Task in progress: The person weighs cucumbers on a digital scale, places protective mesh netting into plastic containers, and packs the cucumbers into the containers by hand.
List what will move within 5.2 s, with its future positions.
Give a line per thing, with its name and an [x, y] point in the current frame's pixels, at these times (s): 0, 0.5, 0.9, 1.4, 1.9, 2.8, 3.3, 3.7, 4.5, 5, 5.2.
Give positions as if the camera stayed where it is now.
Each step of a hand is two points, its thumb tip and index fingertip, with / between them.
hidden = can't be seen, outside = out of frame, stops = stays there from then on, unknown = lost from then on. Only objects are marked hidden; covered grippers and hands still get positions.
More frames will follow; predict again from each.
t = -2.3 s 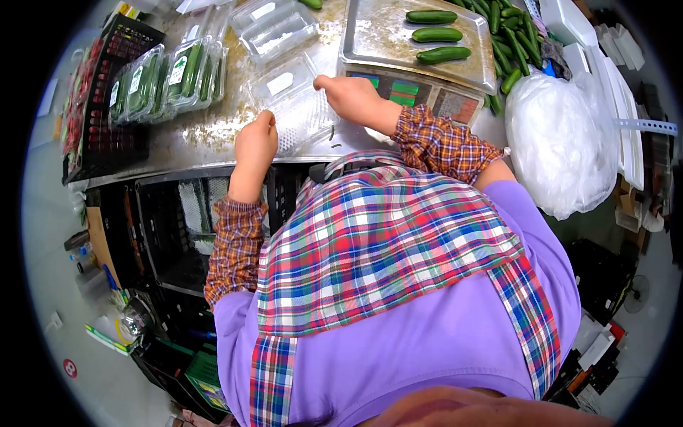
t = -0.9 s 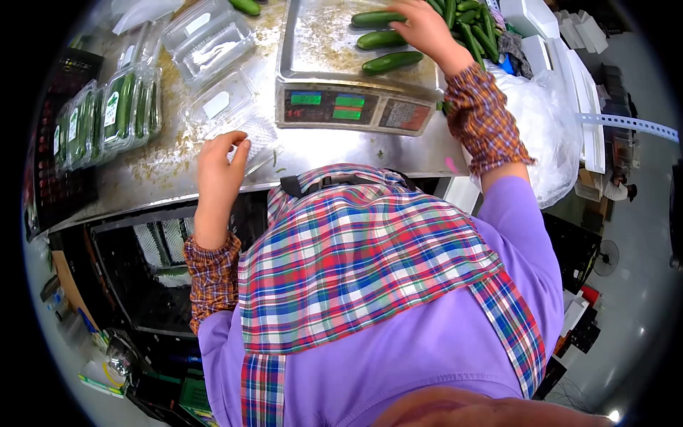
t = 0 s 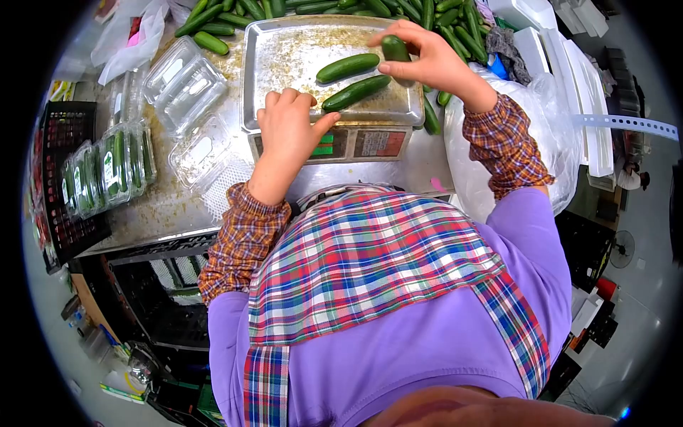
dark green cucumber: [397, 56] [368, 100] [366, 105] [412, 85] [424, 99] [453, 16] outside outside hidden hidden hidden
dark green cucumber: [356, 93] [347, 100] [354, 102] [398, 67] [434, 66] outside hidden hidden hidden hidden hidden
short green cucumber: [348, 68] [348, 68] [348, 68] [348, 68] [341, 59] [318, 79] [317, 83] [313, 85] [301, 91] [291, 95] [292, 100]
left hand: [330, 118]/[312, 106] [332, 118]/[324, 105] [338, 121]/[331, 106] [296, 102]/[284, 85] [320, 93]/[311, 74] [299, 118]/[289, 98] [298, 117]/[290, 97] [297, 116]/[290, 95] [290, 116]/[284, 96] [282, 111]/[276, 93] [276, 108]/[268, 91]
right hand: [385, 64]/[377, 47] [367, 106]/[342, 86] [363, 114]/[341, 95] [395, 53]/[375, 40] [417, 52]/[395, 49] [471, 5]/[460, 1] outside outside outside outside outside

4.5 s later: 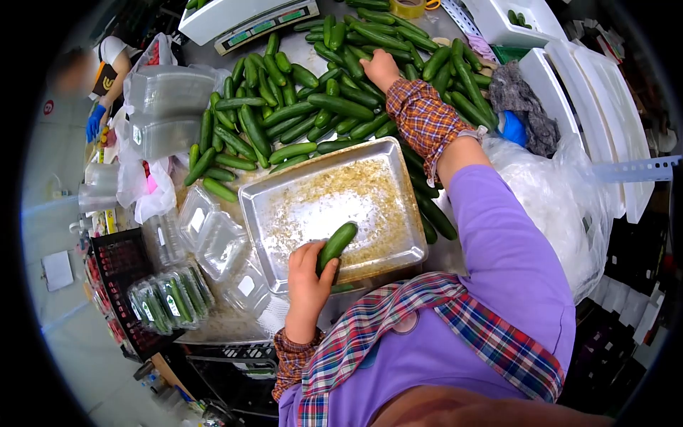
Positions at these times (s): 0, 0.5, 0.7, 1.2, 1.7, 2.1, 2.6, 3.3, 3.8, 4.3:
long green cucumber: hidden [354, 52] [338, 79] [336, 236] [404, 127] [453, 83] [468, 81] [464, 81] stops
slender green cucumber: hidden hidden hidden hidden hidden hidden [361, 69] [344, 69] [316, 61] [316, 61]
left hand: [333, 262]/[322, 245] [325, 260]/[314, 243] [318, 257]/[307, 242] [342, 250]/[321, 212] [268, 203]/[269, 199] [353, 122]/[355, 109] [385, 96]/[387, 80] [344, 73]/[332, 60] [417, 58]/[418, 52] [417, 68]/[402, 63]
right hand: [364, 59]/[377, 57] [376, 61]/[373, 54] [370, 86]/[358, 69] [332, 228]/[341, 232] [435, 112]/[438, 124] [464, 91]/[452, 98] [482, 99]/[462, 97] [476, 98]/[460, 98] stops

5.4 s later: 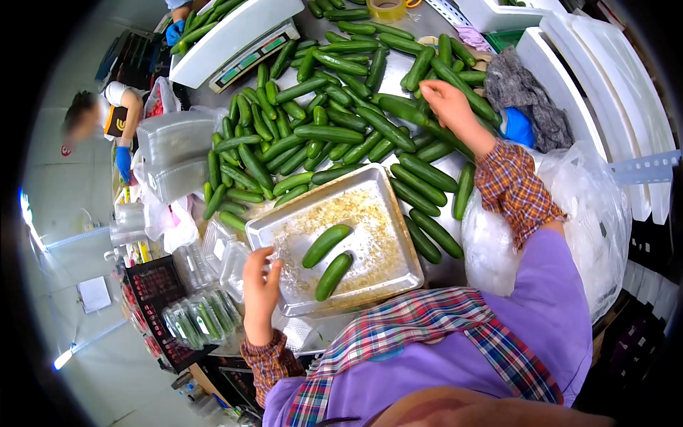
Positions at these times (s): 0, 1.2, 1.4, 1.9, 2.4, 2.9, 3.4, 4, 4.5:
slender dark green cucumber: [334, 173] [309, 190] [301, 222] [312, 248] [313, 253] [313, 252] [314, 249] [312, 216] hidden
left hand: [279, 263]/[272, 251] [249, 334]/[254, 332] [255, 350]/[260, 346] [266, 382]/[270, 377] [273, 388]/[276, 382] [323, 322]/[310, 317] [330, 298]/[314, 293] [325, 277]/[316, 270] [279, 156]/[273, 154]
right hand: [422, 89]/[419, 91] [327, 200]/[314, 182] [315, 232]/[298, 217] [308, 241]/[297, 227] [341, 241]/[323, 222] [355, 249]/[327, 231] [334, 235]/[318, 221] [327, 215]/[327, 201] [387, 107]/[388, 90]

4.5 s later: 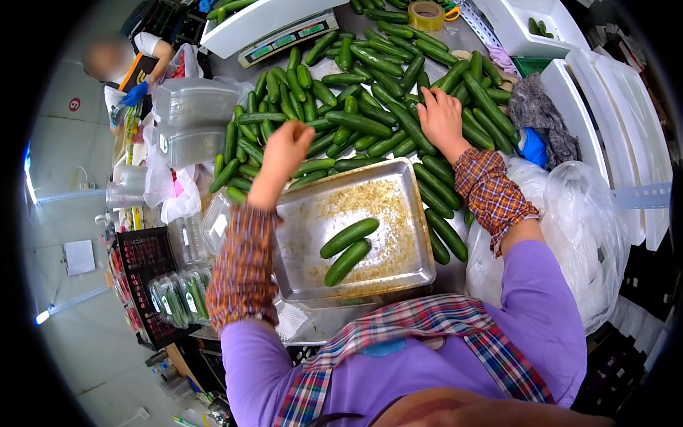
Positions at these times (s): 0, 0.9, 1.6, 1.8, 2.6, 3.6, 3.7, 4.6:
small light green cucumber: hidden [318, 80] [317, 63] [317, 59] [317, 59] [317, 59] [317, 59] hidden
green cucumber: [413, 72] [413, 72] [413, 72] [413, 72] [413, 72] [408, 75] [407, 77] [425, 43]
left hand: [312, 132]/[304, 130] [295, 77]/[302, 79] [317, 69]/[323, 65] [344, 80]/[352, 70] [343, 83]/[351, 73] [341, 84]/[351, 73] [341, 84]/[350, 73] [423, 104]/[421, 120]
right hand: [421, 105]/[424, 89] [422, 102]/[426, 87] [422, 102]/[427, 87] [422, 102]/[426, 87] [422, 101]/[427, 87] [406, 48]/[409, 45] [405, 45]/[407, 44] [425, 59]/[426, 68]

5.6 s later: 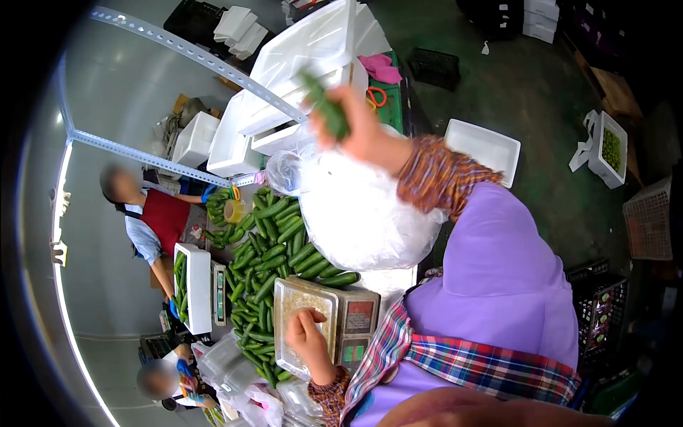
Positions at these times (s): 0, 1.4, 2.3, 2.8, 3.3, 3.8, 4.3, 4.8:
left hand: [302, 311]/[315, 314] [316, 342]/[304, 345] [367, 385]/[362, 382] [307, 385]/[297, 376] [315, 352]/[314, 356] [319, 344]/[284, 346] [325, 336]/[292, 335] [320, 345]/[275, 346]
right hand: [330, 91]/[307, 107] [333, 319]/[328, 317] [316, 338]/[314, 338] [329, 330]/[326, 329] [338, 312]/[336, 311] [338, 334]/[335, 332] [348, 328]/[345, 326] [317, 328]/[312, 323]

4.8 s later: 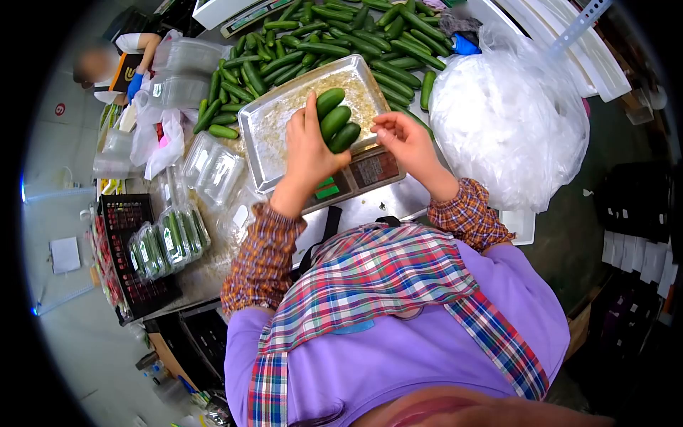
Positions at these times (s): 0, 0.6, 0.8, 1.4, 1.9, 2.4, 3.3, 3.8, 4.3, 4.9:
short green cucumber: [333, 123] [314, 178] [274, 207] [235, 274] [239, 276] [234, 241] [266, 243] [264, 241] hidden hidden
curved green cucumber: [327, 104] [309, 151] [293, 189] [253, 248] [254, 254] [230, 226] [264, 228] [262, 226] [262, 219] [262, 218]
plump dark green cucumber: [341, 139] [316, 197] [253, 228] [215, 300] [221, 297] [240, 256] [267, 257] [267, 255] hidden hidden
left hand: [344, 147]/[314, 93] [326, 192]/[283, 142] [246, 226]/[294, 174] [207, 293]/[250, 232] [212, 280]/[244, 250] [250, 256]/[217, 232] [282, 257]/[252, 229] [279, 258]/[250, 230] [281, 249]/[252, 220] [279, 245]/[252, 219]
right hand: [379, 133]/[375, 123] [329, 153]/[323, 138] [325, 158]/[316, 149] [287, 220]/[281, 217] [283, 246]/[277, 243] [294, 239]/[289, 237] [279, 248]/[271, 241] [281, 247]/[271, 238] [274, 245]/[269, 237] [279, 246]/[277, 238]

